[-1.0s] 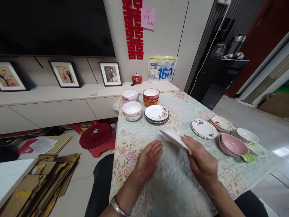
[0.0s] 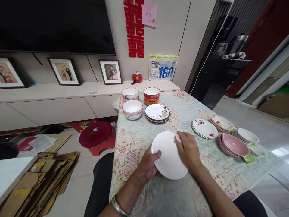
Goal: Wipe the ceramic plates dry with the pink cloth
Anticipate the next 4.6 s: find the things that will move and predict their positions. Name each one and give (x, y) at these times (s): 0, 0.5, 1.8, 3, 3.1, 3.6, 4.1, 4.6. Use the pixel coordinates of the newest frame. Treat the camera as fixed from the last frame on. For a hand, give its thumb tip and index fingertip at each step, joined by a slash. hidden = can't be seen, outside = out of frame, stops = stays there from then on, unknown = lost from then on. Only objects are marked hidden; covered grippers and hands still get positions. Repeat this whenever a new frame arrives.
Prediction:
pink cloth: (179, 139) (158, 149) (179, 144) (163, 178) (167, 183) (167, 178) (166, 174) (167, 136)
left hand: (165, 151)/(163, 140) (163, 161)/(162, 139) (161, 161)/(159, 138) (155, 140)/(164, 139) (155, 141)/(164, 139) stops
right hand: (177, 140)/(178, 132) (163, 151)/(154, 144) (181, 148)/(179, 139) (165, 180)/(151, 171) (170, 184)/(158, 179) (175, 148)/(169, 141) (164, 169)/(153, 157) (168, 141)/(165, 132)

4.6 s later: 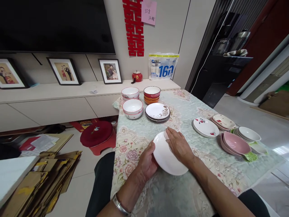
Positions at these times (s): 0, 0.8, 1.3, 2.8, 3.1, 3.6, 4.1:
plain white plate: (171, 153) (172, 152) (171, 153) (163, 142) (164, 144) (171, 138) (173, 132)
pink cloth: (167, 136) (169, 137) (171, 138) (184, 172) stops
left hand: (156, 142)/(159, 136) (154, 142)/(162, 141) (156, 142)/(159, 138) (145, 139)/(148, 133) (147, 138)/(151, 133) (159, 143)/(161, 137) (169, 137)/(168, 134)
right hand: (168, 140)/(165, 131) (163, 174)/(156, 155) (170, 143)/(170, 132) (190, 155)/(183, 146) (180, 144)/(177, 146) (182, 139)/(179, 141) (190, 133)/(184, 135)

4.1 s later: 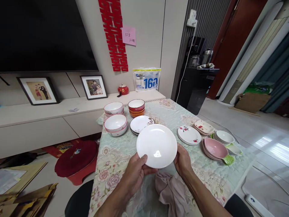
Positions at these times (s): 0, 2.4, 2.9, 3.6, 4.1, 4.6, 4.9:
plain white plate: (157, 146) (183, 116) stops
left hand: (150, 154)/(151, 150) (180, 118)/(178, 120) (152, 137)/(151, 134) (144, 145)/(144, 142) (146, 145)/(146, 142) (146, 145)/(147, 143) (147, 145)/(148, 143)

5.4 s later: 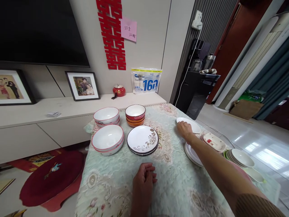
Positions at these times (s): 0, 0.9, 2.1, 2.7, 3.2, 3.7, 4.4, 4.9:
plain white plate: (189, 125) (210, 211) (217, 210) stops
brown-rimmed floral plate: (143, 139) (143, 139) (143, 139) (143, 139) (143, 139) (143, 141) (143, 163) (144, 183)
left hand: (151, 171)/(152, 167) (156, 173)/(156, 169) (154, 187)/(155, 177) (140, 175)/(139, 167) (139, 174)/(139, 168) (135, 169)/(137, 167) (137, 189)/(137, 163) (139, 211)/(137, 179)
right hand: (177, 129)/(179, 125) outside outside (152, 176)/(148, 167) (145, 156)/(141, 153) (141, 160)/(138, 157) outside outside

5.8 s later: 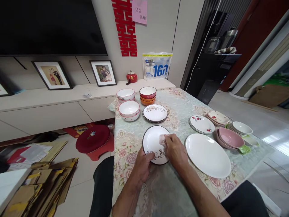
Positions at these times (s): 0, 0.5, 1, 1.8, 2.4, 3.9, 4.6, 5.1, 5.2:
pink cloth: (163, 142) (165, 151) (165, 149) (146, 140) (160, 131) (141, 144) (156, 134) (155, 135) (158, 134)
brown-rimmed floral plate: (158, 145) (159, 145) (159, 146) (159, 145) (157, 147) (157, 145) (159, 150) (161, 151) (159, 149)
right hand: (167, 142)/(163, 139) (168, 152)/(165, 147) (168, 151)/(166, 142) (149, 140)/(146, 135) (161, 131)/(161, 130) (144, 146)/(138, 142) (158, 135)/(155, 133) (159, 135)/(155, 130) (162, 134)/(160, 130)

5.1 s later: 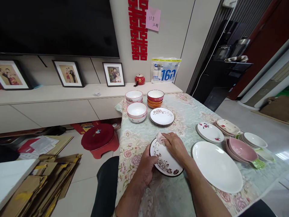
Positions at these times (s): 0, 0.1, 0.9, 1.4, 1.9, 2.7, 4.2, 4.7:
pink cloth: (161, 139) (164, 137) (152, 144) (169, 138) (157, 138) (170, 139) (155, 151) (163, 137)
left hand: (159, 161)/(159, 142) (158, 159)/(157, 141) (160, 163)/(161, 147) (159, 156)/(158, 141) (160, 164)/(160, 143) (159, 158)/(159, 141) (160, 165)/(162, 144) (161, 166)/(162, 142)
right hand: (165, 139)/(161, 133) (168, 138)/(166, 134) (156, 145)/(149, 141) (173, 139)/(172, 138) (161, 140)/(156, 135) (173, 138)/(172, 139) (161, 151)/(155, 150) (165, 139)/(162, 134)

